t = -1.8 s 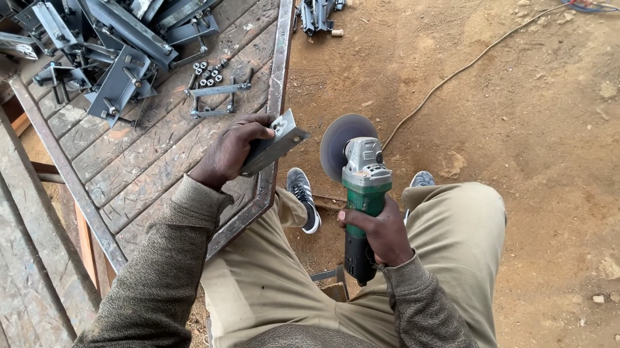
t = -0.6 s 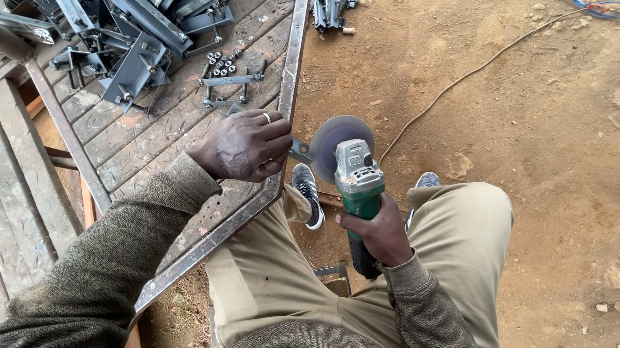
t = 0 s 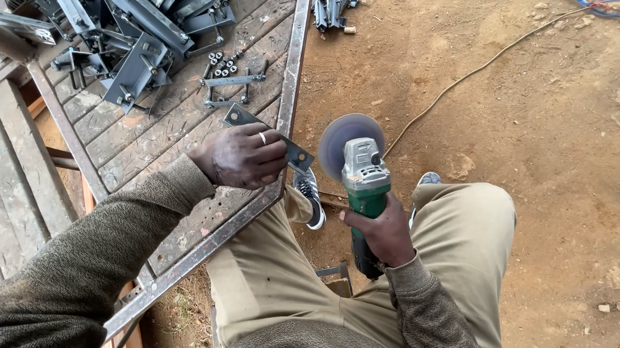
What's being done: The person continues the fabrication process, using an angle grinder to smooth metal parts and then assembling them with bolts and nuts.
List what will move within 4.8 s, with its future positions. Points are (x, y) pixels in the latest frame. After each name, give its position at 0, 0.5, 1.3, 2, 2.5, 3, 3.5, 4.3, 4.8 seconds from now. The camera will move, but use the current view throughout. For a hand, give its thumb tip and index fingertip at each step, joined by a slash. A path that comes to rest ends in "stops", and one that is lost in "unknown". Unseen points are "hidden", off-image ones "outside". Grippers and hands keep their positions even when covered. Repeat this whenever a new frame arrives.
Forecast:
green angle grinder: (367, 198) (353, 203) (359, 202) (360, 198) (372, 171) (376, 159) (374, 151) (351, 141) (374, 166)
grey steel angle bracket with holes: (271, 139) (265, 139) (266, 134) (253, 125) (248, 136) (248, 136) (240, 127) (216, 133) (216, 133)
flat steel bar with two bolts: (233, 80) (233, 80) (233, 80) (233, 80) (233, 80) (233, 80) (233, 80) (258, 72) (289, 137)
left hand: (282, 168)/(274, 165) (278, 162)/(270, 160) (272, 163)/(273, 159) (266, 146)/(263, 135) (325, 206)/(322, 186) (319, 217)/(323, 180) (244, 136)/(240, 134) (258, 70)/(255, 81) (288, 139)/(292, 144)
right hand: (344, 214)/(363, 197) (334, 223)/(352, 200) (338, 225)/(339, 218) (340, 219)/(340, 211) (357, 188)/(352, 177) (363, 168)/(357, 159) (363, 163)/(355, 154) (340, 157)/(334, 150) (351, 184)/(355, 176)

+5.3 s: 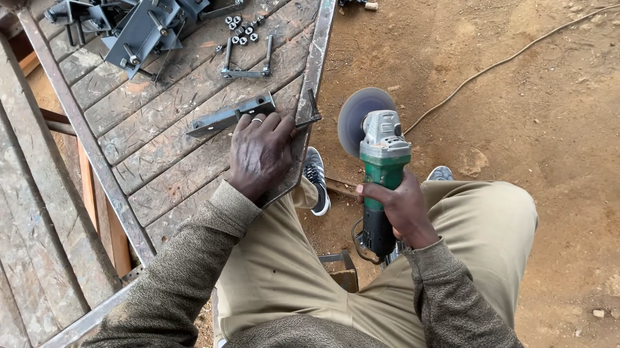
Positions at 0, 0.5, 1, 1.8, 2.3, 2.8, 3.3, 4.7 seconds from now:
green angle grinder: (384, 169) (369, 170) (365, 162) (365, 164) (364, 163) (367, 165) stops
right hand: (359, 184)/(368, 175) (347, 187)/(356, 178) (342, 180)/(347, 176) (341, 183)/(344, 180) (339, 180)/(342, 176) (341, 183)/(348, 178) (344, 183)/(354, 173) (343, 178)/(357, 167)

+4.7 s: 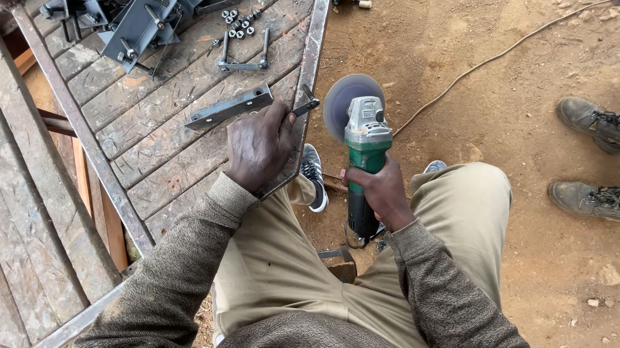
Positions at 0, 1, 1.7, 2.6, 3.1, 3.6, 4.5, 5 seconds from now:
left hand: (293, 115)/(285, 120) (305, 118)/(301, 120) (301, 116)/(298, 118) (302, 124)/(299, 122) (299, 125)/(296, 122) (299, 126)/(297, 122) (298, 131)/(298, 89) (299, 133)/(298, 87)
right hand: (341, 171)/(354, 159) (346, 168)/(364, 149) (345, 171)/(367, 150) (346, 172)/(363, 153) stops

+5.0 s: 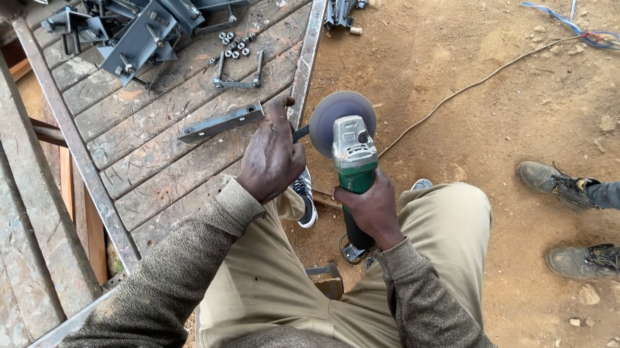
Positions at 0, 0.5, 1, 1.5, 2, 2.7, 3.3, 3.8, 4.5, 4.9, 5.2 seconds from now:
green angle grinder: (356, 174) (353, 176) (372, 169) (373, 170) (368, 170) (363, 171) (363, 173) (360, 174) stops
flat steel bar with two bolts: (284, 140) (286, 145) (299, 120) (256, 103) (260, 132) (265, 140) (280, 140) stops
left hand: (291, 147)/(292, 105) (296, 150)/(298, 108) (293, 131)/(296, 104) (253, 99)/(250, 99) (261, 130)/(255, 149) (273, 144)/(263, 138) (291, 139)/(280, 147) (290, 141)/(283, 143) (285, 138)/(283, 144) stops
right hand: (336, 191)/(352, 171) (332, 196)/(352, 175) (345, 180)/(361, 169) (343, 181)/(357, 172) (342, 181)/(355, 174) (339, 185)/(350, 175) (341, 187)/(350, 177) (337, 188)/(347, 178) stops

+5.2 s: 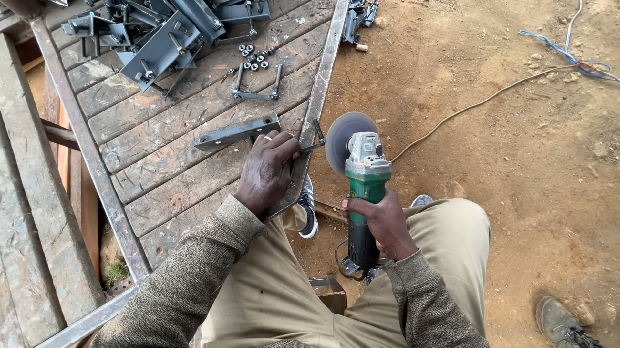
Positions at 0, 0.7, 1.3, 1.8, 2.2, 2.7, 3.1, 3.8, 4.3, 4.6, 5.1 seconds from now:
left hand: (301, 150)/(296, 159) (298, 152)/(294, 160) (300, 153)/(295, 160) (301, 153)/(297, 160) (304, 156)/(298, 161) (304, 156)/(300, 162) (293, 164)/(299, 161) (299, 154)/(300, 162) (299, 154)/(297, 160) (308, 156)/(302, 161) (307, 155)/(300, 162)

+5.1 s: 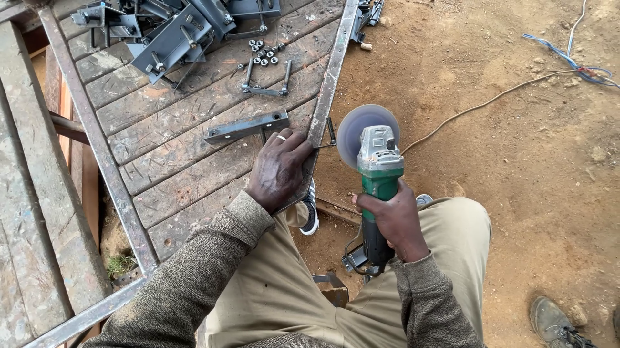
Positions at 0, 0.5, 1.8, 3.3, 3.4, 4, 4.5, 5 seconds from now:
green angle grinder: (381, 182) (377, 187) (381, 188) (372, 189) (373, 189) (363, 192) (374, 187) (370, 190)
flat steel bar with two bolts: (301, 150) (301, 146) (308, 144) (302, 152) (302, 151) (293, 153) (284, 137) (266, 131)
left hand: (317, 152)/(310, 158) (302, 143)/(299, 147) (304, 143)/(307, 148) (305, 150)/(305, 152) (301, 152)/(305, 151) (294, 158)/(284, 110) (273, 147)/(267, 118) (257, 137)/(264, 129)
right hand: (356, 198)/(368, 186) (347, 201)/(362, 189) (348, 199)/(364, 186) (345, 201)/(375, 187) (346, 199)/(375, 185) (336, 205)/(363, 186) (342, 197)/(366, 183) (339, 203)/(349, 201)

